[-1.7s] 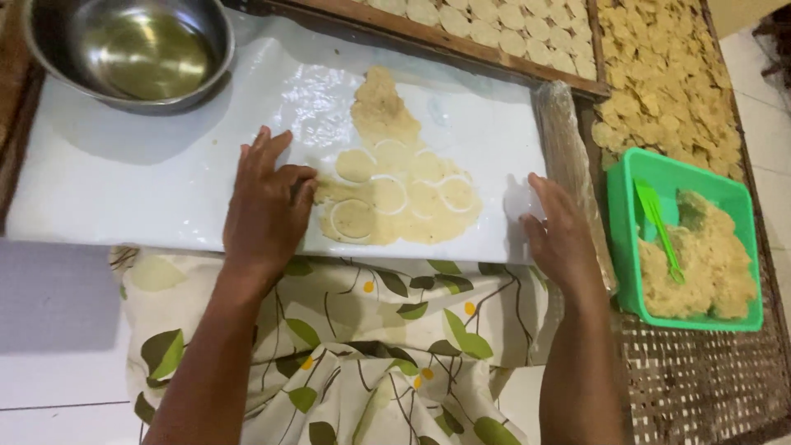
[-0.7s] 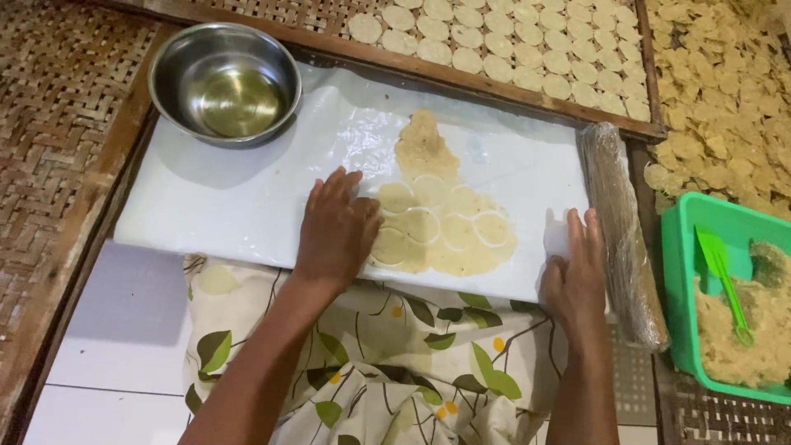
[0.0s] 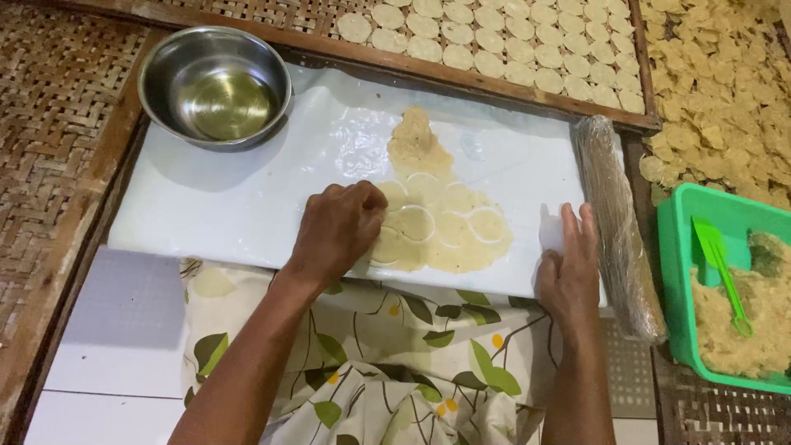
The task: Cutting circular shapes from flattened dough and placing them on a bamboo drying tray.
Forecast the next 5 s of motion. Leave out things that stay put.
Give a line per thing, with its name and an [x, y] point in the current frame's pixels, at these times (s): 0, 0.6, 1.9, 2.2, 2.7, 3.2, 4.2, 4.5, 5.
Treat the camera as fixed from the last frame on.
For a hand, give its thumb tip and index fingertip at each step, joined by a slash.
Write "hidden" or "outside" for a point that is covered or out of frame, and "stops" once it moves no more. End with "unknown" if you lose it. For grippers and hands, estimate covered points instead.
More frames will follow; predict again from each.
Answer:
strip of dough trimmings: [374, 204] [370, 197] [334, 191] [351, 229] [364, 251] [391, 264] [454, 254] [418, 250] [433, 240]
left hand: [376, 219]/[380, 210] [373, 201]/[377, 183] [328, 188]/[327, 168] [339, 227]/[360, 212] [354, 271]/[364, 230] [368, 285]/[384, 263] [355, 272]/[358, 249] [305, 192]/[324, 171] [305, 190]/[324, 166]
right hand: [549, 255]/[563, 208] [552, 253]/[561, 208] [552, 252]/[563, 205] [552, 251]/[563, 204] [550, 252]/[560, 204] [538, 255]/[560, 208] [464, 264]/[467, 257] [408, 265]/[419, 238] [433, 245]/[438, 244]

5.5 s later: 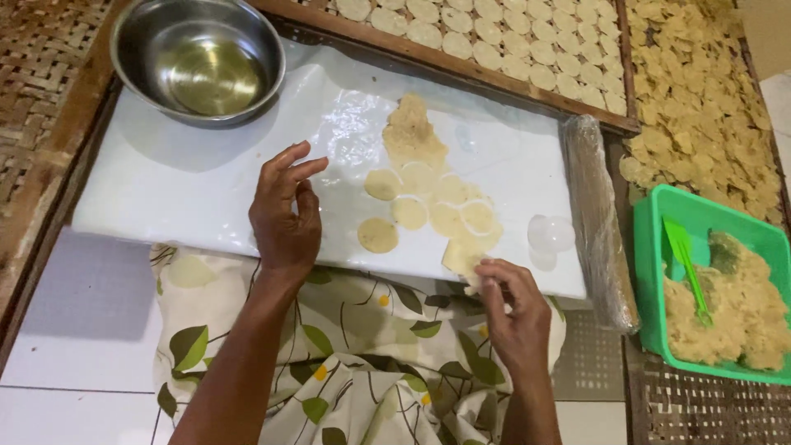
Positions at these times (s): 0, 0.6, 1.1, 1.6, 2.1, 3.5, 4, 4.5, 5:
strip of dough trimmings: [465, 257] [536, 264] [517, 244] [539, 197] [483, 189] [421, 117] stops
left hand: [302, 189]/[322, 164] [312, 186]/[330, 163] [309, 183]/[334, 164] [309, 182]/[337, 161] [308, 183]/[335, 163] [314, 190]/[339, 167] [316, 189]/[342, 170] stops
right hand: [485, 283]/[479, 274] [596, 287]/[589, 274] [532, 262]/[531, 243] [565, 200]/[565, 189] [500, 200]/[486, 192] [447, 113]/[441, 72] [439, 181]/[400, 143] [450, 169]/[420, 109] [428, 185]/[393, 138]

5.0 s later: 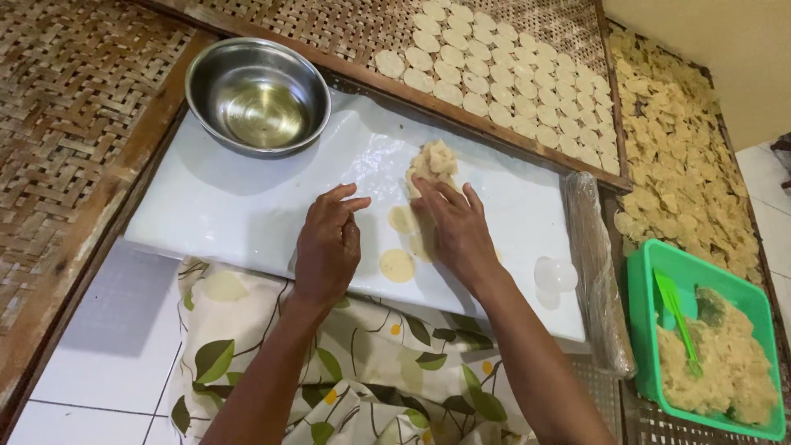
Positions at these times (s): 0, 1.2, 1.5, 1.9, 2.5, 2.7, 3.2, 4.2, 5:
right hand: [440, 220]/[413, 177] [452, 237]/[436, 189] [447, 241]/[439, 188] [462, 240]/[458, 187] [509, 244]/[509, 189] [499, 243]/[501, 189] [468, 249]/[448, 200] [500, 213]/[525, 163] [493, 217]/[473, 179]

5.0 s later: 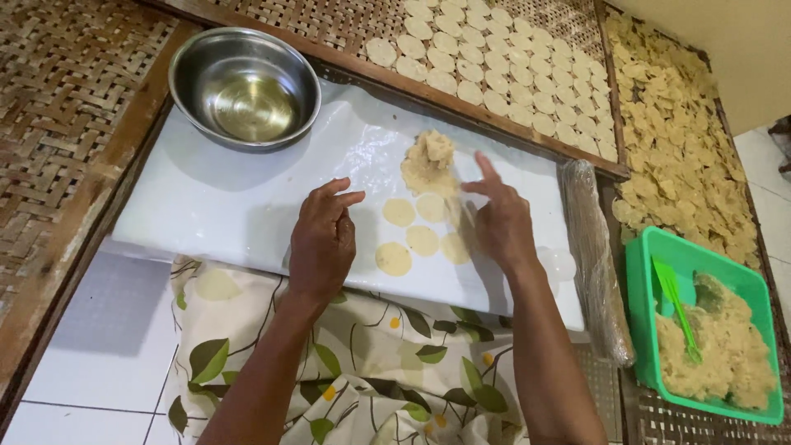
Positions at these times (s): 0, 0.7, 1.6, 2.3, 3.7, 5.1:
left hand: [338, 215]/[364, 196] [339, 213]/[364, 197] [340, 216]/[365, 199] [340, 216]/[366, 200] [337, 218]/[364, 199] [209, 292]/[208, 293]
right hand: [491, 207]/[470, 169] [452, 208]/[457, 158] [461, 148]/[463, 98] [501, 253]/[484, 203] [478, 169]/[504, 119] [565, 358]/[564, 351]

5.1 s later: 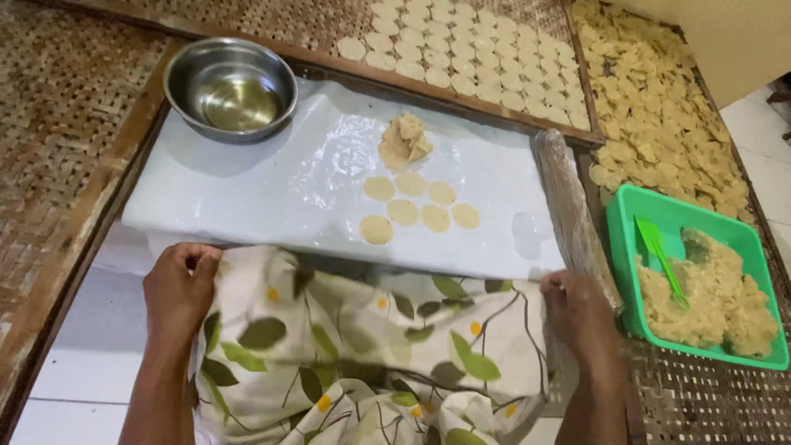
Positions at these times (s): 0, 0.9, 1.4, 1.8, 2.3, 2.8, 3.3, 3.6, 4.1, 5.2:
round dough disc: [465, 215] [465, 215] [462, 220] [462, 200] [465, 210] [464, 203] [470, 215] [503, 208] [404, 16] [358, 24]
left hand: [213, 258]/[213, 261] [394, 87]/[414, 82] [334, 110]/[362, 99] [351, 100]/[371, 86] [350, 108]/[367, 94] [351, 105]/[362, 98] [343, 107]/[356, 98] [322, 99]/[335, 85] [300, 85]/[311, 66] [289, 74]/[299, 63]
right hand: [549, 292]/[548, 286] [473, 203]/[472, 201] [477, 210]/[481, 207] [463, 201]/[466, 199] [465, 208]/[466, 197] [473, 211]/[462, 204] [472, 219]/[471, 213] [508, 209]/[507, 204] [405, 18]/[399, 4] [394, 40]/[377, 19]

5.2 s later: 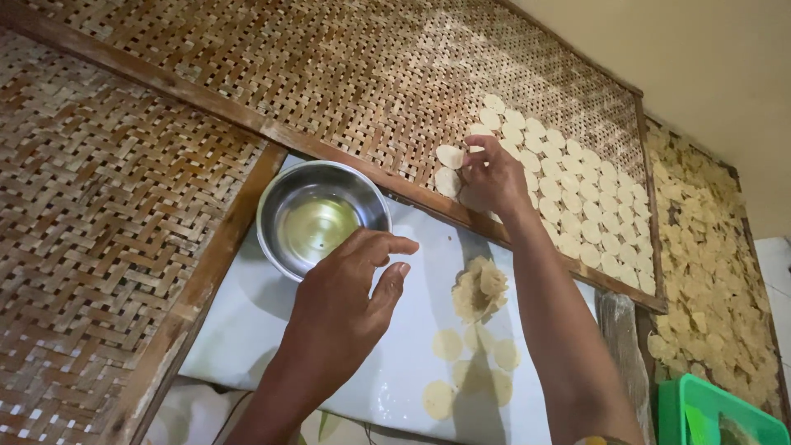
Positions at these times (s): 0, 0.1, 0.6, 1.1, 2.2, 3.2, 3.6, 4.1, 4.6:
round dough disc: [447, 182] [447, 182] [447, 182] [441, 181] [432, 176] [447, 184] [453, 185] [432, 172] [443, 182]
right hand: [477, 172]/[465, 145] [479, 172]/[461, 142] [476, 170]/[461, 141] [440, 188]/[445, 172] [458, 171]/[451, 157] [485, 194]/[462, 163] [478, 198]/[467, 156] [453, 169]/[451, 145] [472, 186]/[463, 164]

